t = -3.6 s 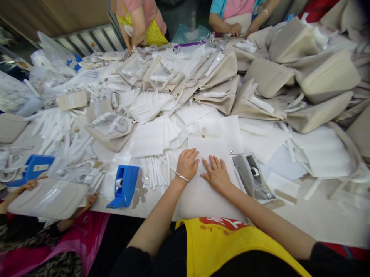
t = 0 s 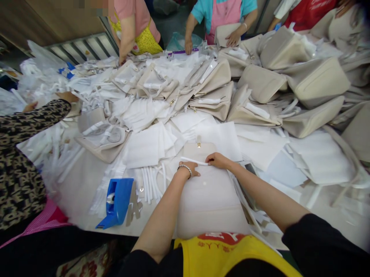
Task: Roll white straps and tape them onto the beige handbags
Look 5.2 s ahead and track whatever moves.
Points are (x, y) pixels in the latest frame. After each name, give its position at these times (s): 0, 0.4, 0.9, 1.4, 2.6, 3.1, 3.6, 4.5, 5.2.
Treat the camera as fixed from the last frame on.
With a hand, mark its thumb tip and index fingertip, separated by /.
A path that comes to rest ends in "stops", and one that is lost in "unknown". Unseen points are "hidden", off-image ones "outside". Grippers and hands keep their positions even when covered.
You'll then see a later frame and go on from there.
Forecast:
beige handbag: (209, 199) (209, 199) (209, 199) (209, 199) (207, 206) (205, 215) (204, 218) (214, 238) outside
thin white protective sheet: (208, 188) (208, 188) (208, 188) (208, 188) (202, 198) (199, 208) (197, 211) (204, 230) outside
left hand: (202, 176)/(197, 167) (203, 175)/(198, 165) (204, 175)/(197, 167) (201, 177)/(196, 167) (197, 177)/(191, 166) (195, 191)/(185, 184) unknown
right hand: (210, 163)/(207, 163) (212, 164)/(208, 166) (208, 167)/(209, 167) (212, 166)/(211, 164) (212, 180)/(207, 177) (213, 187)/(206, 183) (210, 192)/(205, 188) (217, 198)/(214, 191) (198, 242)/(194, 229)

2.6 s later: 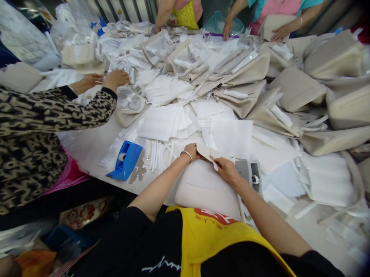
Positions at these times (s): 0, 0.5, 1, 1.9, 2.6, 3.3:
beige handbag: (208, 183) (203, 190) (201, 193) (210, 207) outside outside
thin white protective sheet: (207, 174) (202, 181) (197, 184) (206, 195) (169, 239) (140, 244)
left hand: (204, 159)/(200, 148) (199, 170)/(190, 163) unknown
right hand: (217, 165)/(213, 162) (217, 170)/(211, 165) (213, 174)/(208, 170) (221, 177)/(219, 171) (215, 186)/(210, 180) (205, 190)/(196, 178)

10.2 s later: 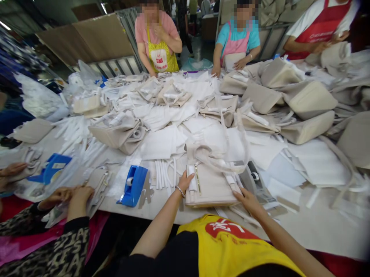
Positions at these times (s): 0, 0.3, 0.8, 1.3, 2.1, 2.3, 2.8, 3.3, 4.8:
rolled white strap: (191, 178) (191, 178) (189, 180) (185, 184) (201, 189) (187, 180) (187, 180) (188, 182) (192, 183)
rolled white strap: (231, 181) (227, 174) (227, 174) (227, 174) (227, 174) (227, 174) (227, 174) (227, 174) (231, 168)
white foam sheet: (160, 144) (160, 144) (160, 144) (160, 144) (160, 144) (160, 144) (173, 140) (211, 148) (207, 172)
left hand: (194, 174)/(191, 169) (196, 178)/(188, 177) (193, 182)/(185, 177) (191, 192)/(186, 182) (189, 191)/(191, 181) (168, 162)/(168, 164) (180, 155)/(179, 157) (190, 182)/(186, 182) (225, 197)/(221, 187)
right hand: (235, 192)/(235, 187) (234, 170)/(233, 168) (214, 134)/(215, 134) (228, 145)/(225, 147) (194, 132)/(194, 132) (198, 164)/(195, 162) (198, 166)/(196, 162) (223, 161)/(222, 156) (227, 174)/(225, 171)

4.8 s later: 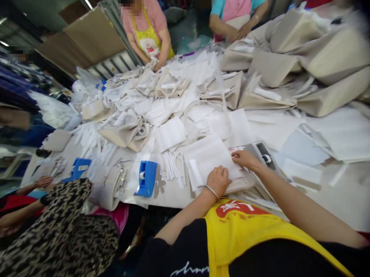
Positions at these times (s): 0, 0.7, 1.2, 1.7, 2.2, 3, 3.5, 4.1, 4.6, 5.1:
rolled white strap: (196, 172) (196, 172) (196, 172) (196, 173) (201, 174) (203, 174) (201, 174) (203, 171) (202, 170) (206, 171)
rolled white strap: (237, 152) (248, 173) (236, 159) (232, 157) stops
left hand: (231, 182)/(227, 173) (229, 175)/(228, 178) (237, 182)/(235, 183) (195, 181)/(195, 179) (200, 183)/(200, 180) (204, 186)/(200, 182) (203, 185)/(200, 182) (204, 183)/(199, 179) (204, 182)/(199, 179) (203, 184)/(202, 182)
right hand: (233, 160)/(231, 157) (250, 180)/(247, 175) (239, 162)/(240, 161) (217, 173)/(214, 169) (201, 183)/(204, 182) (201, 179)/(203, 180) (209, 178)/(209, 176) (274, 172)/(276, 173) (291, 190)/(288, 190) (287, 192)/(288, 192)

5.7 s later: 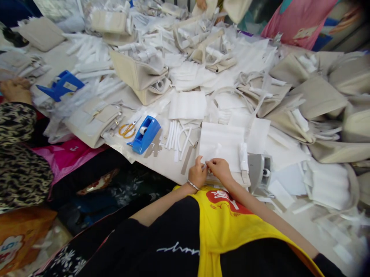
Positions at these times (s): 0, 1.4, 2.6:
rolled white strap: (215, 153) (207, 156) (209, 156)

